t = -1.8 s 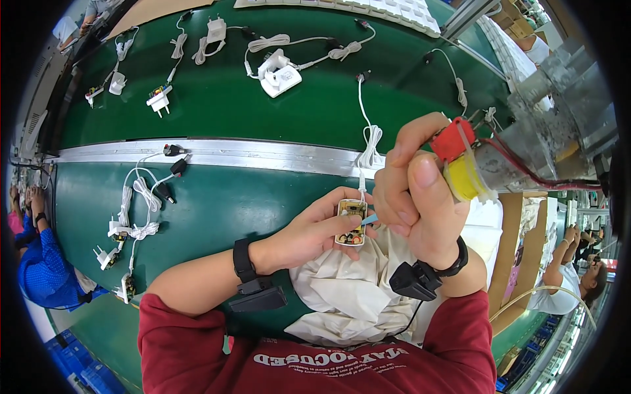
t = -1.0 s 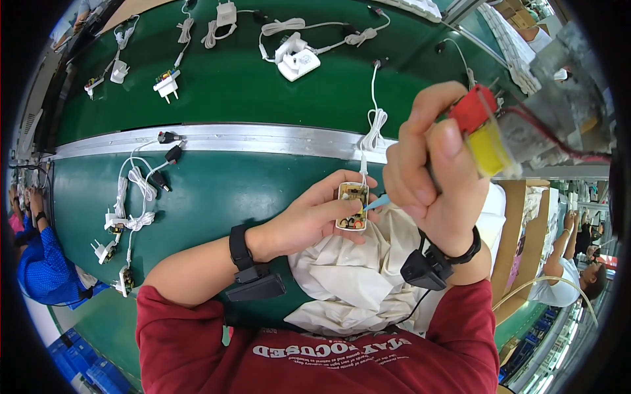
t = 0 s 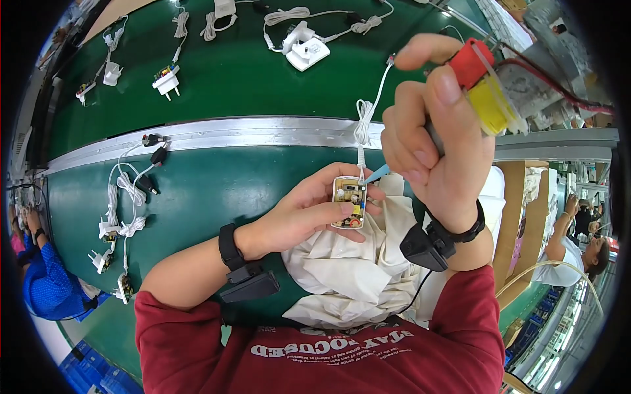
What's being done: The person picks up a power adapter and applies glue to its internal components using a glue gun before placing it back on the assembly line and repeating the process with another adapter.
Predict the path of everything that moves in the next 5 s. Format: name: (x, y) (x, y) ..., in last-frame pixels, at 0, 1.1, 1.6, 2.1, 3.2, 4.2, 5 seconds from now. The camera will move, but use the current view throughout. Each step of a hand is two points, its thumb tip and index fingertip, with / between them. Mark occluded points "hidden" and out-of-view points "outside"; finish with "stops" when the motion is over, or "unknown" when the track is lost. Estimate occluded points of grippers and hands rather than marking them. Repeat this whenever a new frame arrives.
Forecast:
glue gun with red switch and blue nozzle: (491, 104) (466, 125) (481, 119) (495, 154) (497, 81) (476, 116) (439, 148)
open white power adapter with cable: (348, 203) (347, 181) (356, 185) (463, 97) hidden hidden hidden
open white power adapter with cable: (308, 53) (308, 53) (308, 53) (308, 53) (372, 183) (260, 172) (196, 204)
left hand: (353, 203)/(370, 176) (331, 161)/(362, 152) (339, 163)/(370, 157) (464, 115)/(467, 89) (359, 179)/(372, 164) (333, 179)/(353, 154) (316, 166)/(349, 153)
right hand: (450, 54)/(421, 79) (431, 83)/(396, 106) (452, 95)/(392, 85) (466, 139)/(423, 110) (443, 38)/(414, 50) (407, 22)/(378, 80) (393, 52)/(335, 93)

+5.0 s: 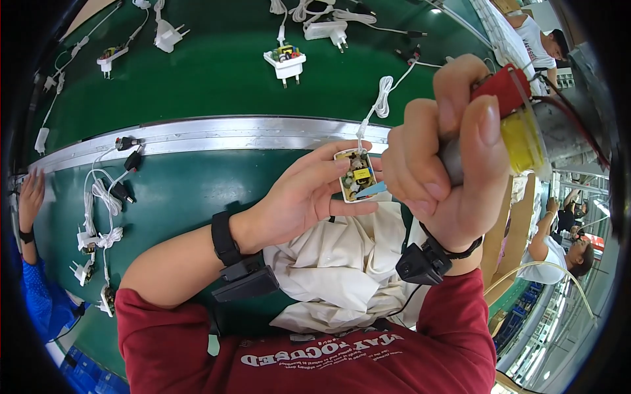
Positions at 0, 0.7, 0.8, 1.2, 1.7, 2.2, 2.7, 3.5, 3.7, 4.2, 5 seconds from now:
glue gun with red switch and blue nozzle: (520, 141) (529, 143) (524, 141) (517, 126) (506, 122) (524, 96) (513, 102) (500, 128) (405, 124) (510, 120) (398, 67)
open white power adapter with cable: (356, 175) (414, 74) hidden hidden hidden hidden hidden hidden hidden hidden hidden
open white power adapter with cable: (325, 31) (325, 31) (325, 31) (325, 31) (329, 99) (333, 195) (309, 204) (267, 181) (266, 184) (313, 138) hidden
open white power adapter with cable: (286, 62) (286, 62) (286, 62) (286, 62) (254, 59) (383, 108) stops
left hand: (346, 158)/(370, 147) (422, 103)/(428, 81) (452, 98)/(458, 65) (406, 71)/(387, 46) (351, 56)/(346, 27) (339, 198)/(354, 164) (328, 208)/(346, 167) (291, 168)/(320, 142) (287, 167)/(324, 145) (343, 133)/(366, 108) (370, 8)/outside
right hand: (503, 84)/(439, 93) (510, 91)/(442, 79) (508, 92)/(444, 82) (482, 73)/(434, 76) (457, 61)/(418, 76) (459, 15)/(410, 35) outside/(383, 34) outside/(314, 71) outside/(266, 71) outside/(337, 35) (347, 9)/(338, 13)

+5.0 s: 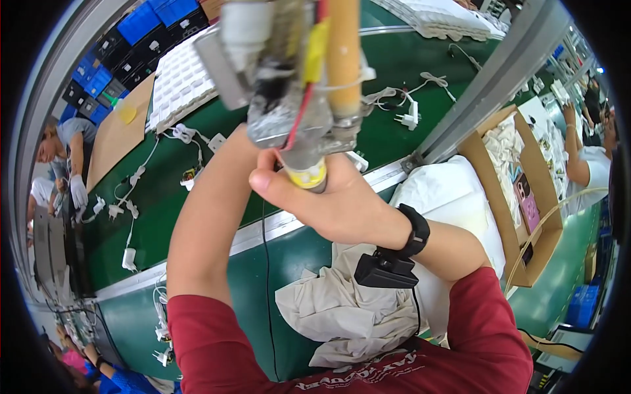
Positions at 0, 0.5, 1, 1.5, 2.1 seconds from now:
glue gun with red switch and blue nozzle: (306, 169) (313, 162) (326, 143) (319, 133) (258, 170)
open white power adapter with cable: hidden hidden hidden (294, 216) (312, 255)
left hand: (320, 90)/(328, 75) (324, 62)/(324, 56) (324, 117)/(329, 118) (280, 199)/(299, 192) (314, 262)/(322, 227)
right hand: (273, 166)/(276, 159) (269, 166)/(260, 137) (268, 154)/(272, 153) (270, 134)/(274, 144) (231, 152)/(250, 168)

